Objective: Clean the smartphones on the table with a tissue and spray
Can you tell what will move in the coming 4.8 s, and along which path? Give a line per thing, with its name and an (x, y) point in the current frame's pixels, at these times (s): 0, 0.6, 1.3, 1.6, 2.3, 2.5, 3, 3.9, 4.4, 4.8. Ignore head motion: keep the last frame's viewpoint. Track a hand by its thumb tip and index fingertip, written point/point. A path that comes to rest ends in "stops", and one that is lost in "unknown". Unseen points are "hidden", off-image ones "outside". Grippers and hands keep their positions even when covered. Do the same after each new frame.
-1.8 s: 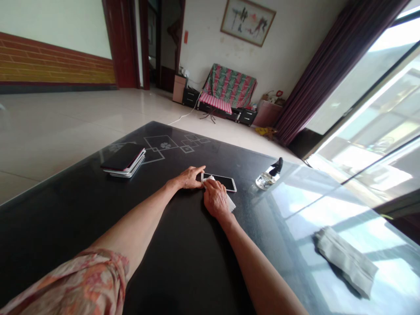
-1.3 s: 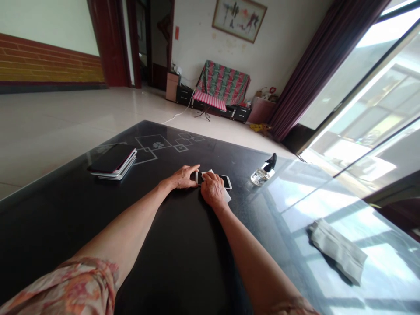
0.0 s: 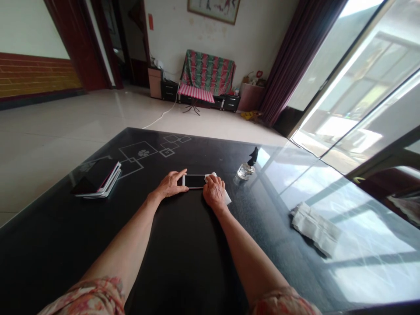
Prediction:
white tissue: (224, 195) (228, 203) (226, 193) (225, 194) (224, 198) (221, 192) (217, 205) (213, 201) (209, 199) (221, 202)
right hand: (208, 183)/(205, 179) (209, 191)/(207, 185) (208, 183)/(206, 177) (207, 184)/(205, 179) (204, 187)/(202, 182) (202, 183)/(200, 179) (195, 195)/(193, 187) (190, 194)/(187, 186) (186, 192)/(182, 186) (201, 192)/(198, 184)

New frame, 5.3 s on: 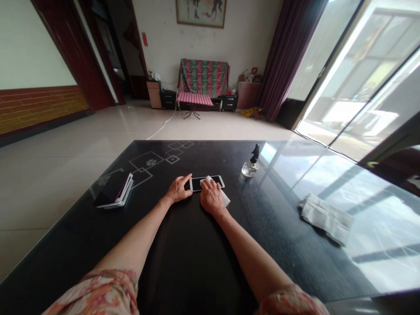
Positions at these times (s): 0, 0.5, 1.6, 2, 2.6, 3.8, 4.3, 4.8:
white-framed smartphone with pink back: (205, 183) (202, 183) (204, 183) (203, 184) (191, 194) (198, 189) stops
white tissue: (224, 198) (225, 196) (229, 196) (229, 200) (226, 209) (225, 190) (221, 186) (219, 186)
left hand: (189, 191)/(193, 175) (190, 190)/(192, 174) (192, 190)/(192, 175) (193, 193)/(193, 177) (176, 204)/(178, 186) (195, 196)/(193, 179) (193, 191)/(191, 178) (192, 196)/(195, 180)
right hand: (203, 190)/(200, 184) (206, 186)/(205, 181) (211, 186)/(210, 181) (211, 192)/(208, 185) (205, 208)/(198, 198) (214, 183)/(207, 176) stops

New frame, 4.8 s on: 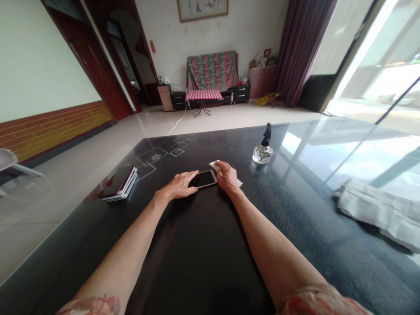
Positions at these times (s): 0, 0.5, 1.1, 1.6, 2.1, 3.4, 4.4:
white-framed smartphone with pink back: (201, 180) (197, 181) (191, 173) (189, 172) (191, 172) (185, 173) (180, 188)
white tissue: (226, 176) (226, 176) (213, 168) (211, 184) (211, 184) (207, 190) (210, 187)
left hand: (195, 188)/(199, 171) (203, 187)/(207, 168) (197, 180)/(196, 159) (196, 178)/(194, 158) (198, 179)/(198, 160) (192, 179)/(193, 160) (189, 172)/(177, 167)
right hand: (221, 171)/(214, 164) (220, 172)/(214, 164) (217, 168)/(212, 162) (208, 172)/(201, 169) (210, 170)/(203, 167) (203, 174)/(196, 171) (209, 174)/(204, 168)

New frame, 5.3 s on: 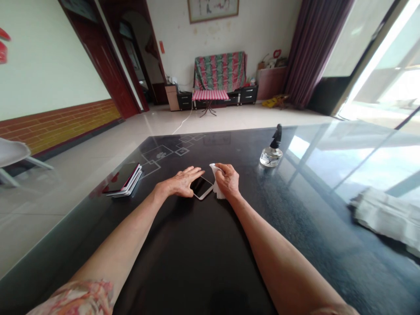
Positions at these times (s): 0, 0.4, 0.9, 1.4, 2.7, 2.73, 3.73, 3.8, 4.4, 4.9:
white-framed smartphone with pink back: (198, 186) (201, 186) (200, 185) (194, 176) (186, 172) (186, 172) (190, 174) (190, 174) (190, 175) (195, 165)
white tissue: (217, 184) (218, 183) (218, 183) (217, 184) (207, 190) (207, 190) (210, 187) (210, 188) (216, 183) (211, 188)
left hand: (191, 193)/(204, 172) (197, 193)/(208, 176) (203, 194)/(209, 176) (198, 181)/(200, 164) (192, 176)/(194, 159) (192, 176)/(194, 159) (194, 179)/(198, 161) (194, 179)/(199, 162) (192, 182)/(200, 165) (201, 170)/(201, 155)
right hand: (220, 171)/(214, 166) (221, 170)/(216, 166) (221, 171)/(216, 166) (219, 170)/(214, 166) (206, 171)/(199, 166) (205, 171)/(199, 167) (211, 169)/(204, 164) (212, 169)/(205, 163) (218, 166)/(215, 163) (211, 170)/(206, 164)

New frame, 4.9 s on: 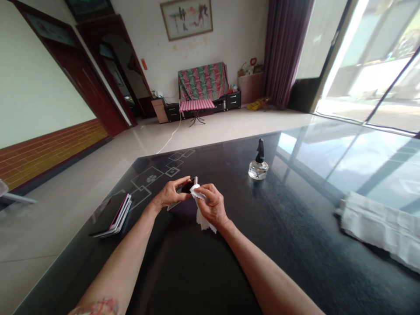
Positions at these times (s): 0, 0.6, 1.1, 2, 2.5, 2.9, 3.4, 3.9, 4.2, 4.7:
white-framed smartphone with pink back: (185, 190) (192, 199) (188, 197) (183, 192) (178, 191) (178, 191) (188, 208) (174, 210) (175, 210) (183, 199)
white tissue: (202, 215) (211, 203) (212, 203) (205, 201) (197, 191) (201, 192) (210, 185) stops
left hand: (191, 195)/(191, 177) (184, 205)/(202, 192) (191, 209)/(207, 192) (181, 194)/(182, 168) (174, 188)/(175, 166) (174, 189)/(176, 166) (199, 221)/(215, 202) (184, 203)/(174, 184) (185, 202)/(178, 186) (189, 206)/(189, 185)
right hand: (200, 196)/(195, 191) (215, 189)/(210, 184) (215, 189)/(211, 184) (207, 188)/(203, 184) (197, 176)/(194, 172) (199, 179)/(196, 177) (212, 175)/(209, 171) stops

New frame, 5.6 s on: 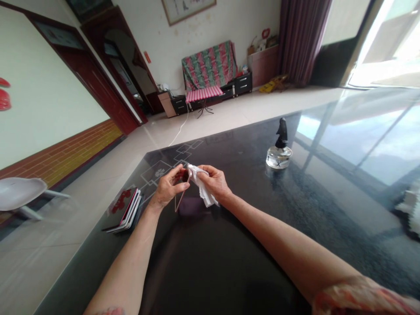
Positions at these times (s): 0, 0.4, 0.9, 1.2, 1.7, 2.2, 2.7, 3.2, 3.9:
white-framed smartphone with pink back: (182, 186) (183, 184) (182, 185) (180, 185) (180, 187) (181, 187) (181, 187) (183, 186) (189, 193)
white tissue: (203, 186) (199, 197) (199, 198) (201, 188) (195, 195) (196, 197) (197, 196) (197, 195) (226, 196)
left hand: (188, 184)/(183, 165) (190, 182)/(183, 164) (184, 179)/(179, 163) (180, 177)/(178, 163) (181, 177)/(179, 164) (182, 177)/(180, 164) (183, 178)/(181, 164) (185, 179)/(182, 163) (200, 197)/(192, 176)
right hand: (198, 173)/(196, 171) (193, 177)/(191, 174) (191, 181)/(189, 179) (197, 172)/(195, 171) (191, 176)/(188, 173) (191, 179)/(186, 177) (194, 180)/(187, 177) (197, 179)/(189, 175) (217, 189)/(213, 181)

